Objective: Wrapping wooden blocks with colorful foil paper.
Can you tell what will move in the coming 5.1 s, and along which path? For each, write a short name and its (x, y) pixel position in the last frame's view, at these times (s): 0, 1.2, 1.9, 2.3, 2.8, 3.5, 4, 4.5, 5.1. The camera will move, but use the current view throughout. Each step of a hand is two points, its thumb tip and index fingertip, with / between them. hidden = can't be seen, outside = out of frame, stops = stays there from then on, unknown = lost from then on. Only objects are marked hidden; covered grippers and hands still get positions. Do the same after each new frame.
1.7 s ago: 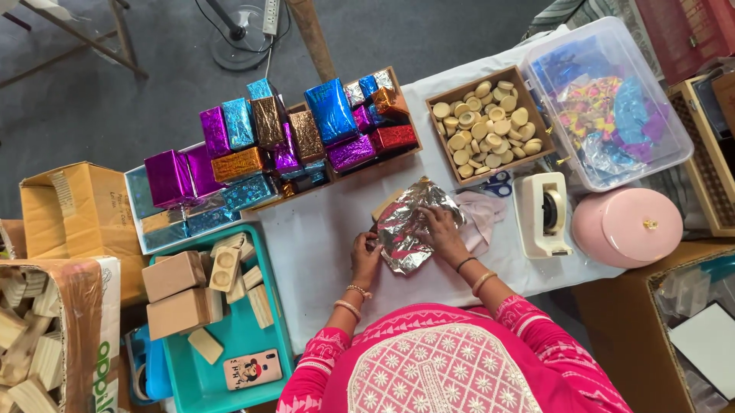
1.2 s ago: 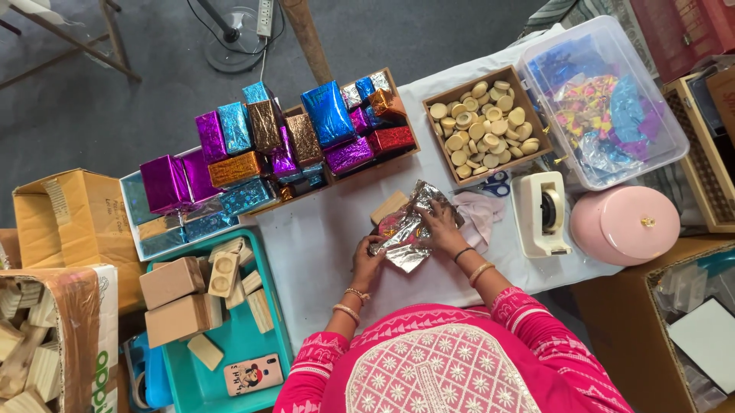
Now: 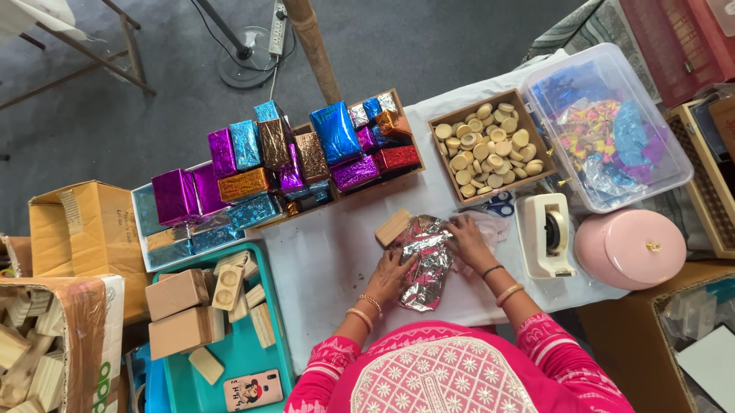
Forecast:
bronze and silver foil sheet: (423, 263) (407, 239) (403, 233) (402, 234) (403, 234) (400, 228) (402, 238) stops
rectangular wooden block: (393, 226) (432, 181) (395, 216) (398, 222) (399, 226) (405, 228) stops
left hand: (408, 284)/(417, 253) (411, 272)/(404, 237) (409, 260)/(394, 230) (398, 271)/(392, 252) (400, 276)/(394, 252) (398, 277)/(393, 250) (385, 252)/(381, 235) (388, 240)/(399, 219) (382, 249)/(384, 247)
right hand: (440, 242)/(439, 225) (427, 196)/(435, 180) (403, 226)/(396, 211) (411, 235)/(405, 207) (413, 243)/(405, 214) (413, 218)/(417, 198) (415, 205)/(416, 195) (417, 239)/(414, 232) (425, 245)/(415, 239)

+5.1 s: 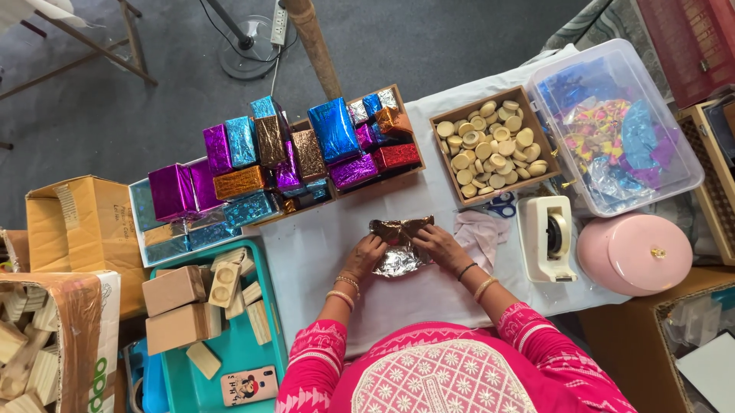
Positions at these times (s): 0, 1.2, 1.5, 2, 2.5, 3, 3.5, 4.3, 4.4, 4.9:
left hand: (380, 250)/(382, 247) (400, 243)/(399, 234) (366, 232)/(369, 220) (371, 224)/(369, 222) (397, 238)/(395, 224) (398, 245)/(395, 228) (391, 228)/(390, 224) (389, 215)/(389, 213) (389, 218)/(389, 216) (392, 244)/(393, 235)
right hand: (424, 246)/(414, 240) (405, 238)/(406, 226) (404, 240)/(403, 224) (405, 239)/(404, 222) (408, 238)/(404, 220) (420, 242)/(415, 227) (422, 233)/(420, 223) (407, 245)/(402, 218) (407, 245)/(403, 220) (416, 245)/(415, 228)

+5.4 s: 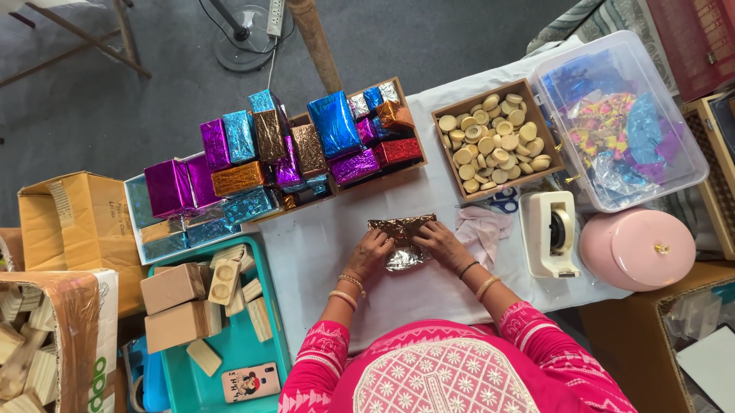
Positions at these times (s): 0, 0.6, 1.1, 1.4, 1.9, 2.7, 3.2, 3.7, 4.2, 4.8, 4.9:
bronze and silver foil sheet: (403, 240) (408, 237) (406, 245) (404, 244) (396, 234) (397, 232) (405, 236) (409, 234) (403, 232) (401, 224) (399, 226)
left hand: (390, 250)/(391, 240) (401, 241)/(399, 214) (401, 242)/(400, 216) (401, 238)/(393, 213) (380, 224)/(369, 209) (377, 222)/(369, 217) (396, 236)/(400, 220) (390, 233)/(399, 219) (390, 233)/(399, 219) (392, 244)/(399, 224) (397, 255)/(397, 230)
right hand: (423, 245)/(415, 238) (427, 248)/(417, 240) (411, 239)/(413, 220) (411, 240)/(404, 214) (412, 240)/(404, 214) (411, 238)/(403, 213) (409, 237)/(403, 213) (432, 236)/(423, 220) (415, 253)/(411, 243) (412, 229)/(412, 222) (412, 228)/(413, 221)

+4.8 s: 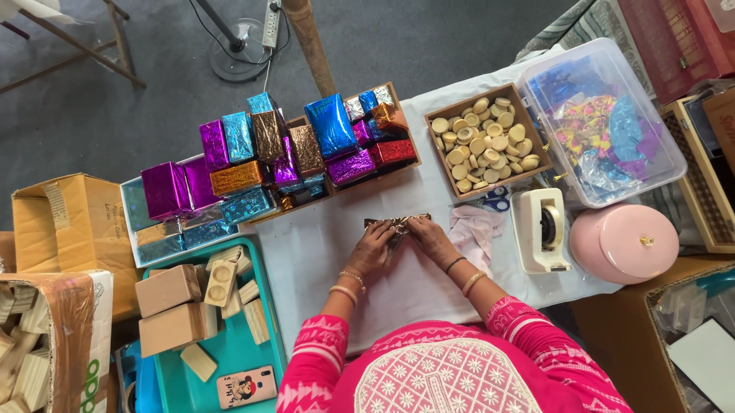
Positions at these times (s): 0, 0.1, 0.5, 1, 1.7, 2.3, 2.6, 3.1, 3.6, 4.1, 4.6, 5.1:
left hand: (389, 248)/(395, 228) (394, 259)/(393, 234) (375, 236)/(377, 230) (392, 238)/(389, 235) (395, 233)/(396, 219) (400, 231)/(401, 219) (401, 230)/(399, 223) (402, 226)/(392, 225) (404, 224)/(392, 223) (405, 223)/(393, 222) (386, 221)/(384, 217) (372, 226)/(372, 218)
right hand: (409, 232)/(409, 225) (408, 232)/(409, 224) (407, 228)/(410, 223) (409, 227)/(412, 220) (418, 227)/(424, 217) (421, 222)/(415, 218) (416, 229)/(413, 220) (415, 222)/(421, 219) (423, 214)/(430, 220) (428, 208)/(433, 206) (407, 222)/(404, 214) (400, 225)/(399, 216)

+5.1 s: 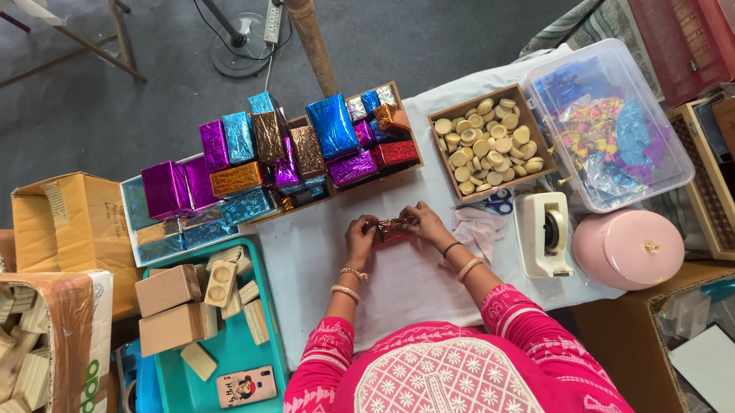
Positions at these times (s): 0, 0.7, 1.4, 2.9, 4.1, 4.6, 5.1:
left hand: (374, 226)/(374, 218) (393, 235)/(388, 229) (380, 229)/(368, 233) (393, 243)/(396, 220) (389, 241)/(394, 218) (388, 241)/(393, 217) (395, 241)/(398, 218)
right hand: (403, 225)/(402, 216) (400, 228)/(403, 220) (402, 226)/(405, 216) (490, 240)/(496, 238) (556, 254)/(560, 255) (549, 265)/(558, 264) (553, 271)/(554, 271)

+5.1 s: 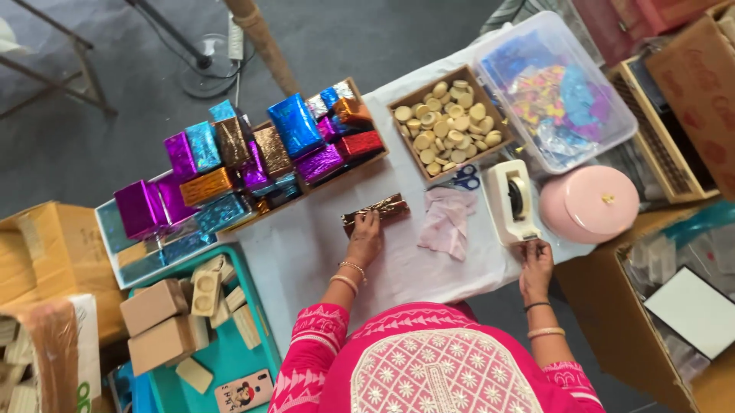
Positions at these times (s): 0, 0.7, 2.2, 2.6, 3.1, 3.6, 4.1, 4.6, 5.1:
right hand: (531, 240)/(532, 240) (530, 237)/(534, 241) (523, 248)/(527, 247) (432, 238)/(436, 236) (380, 207)/(386, 205) (378, 209)/(380, 203) (377, 207)/(388, 197) (375, 205)/(391, 196) (413, 196)/(418, 202)

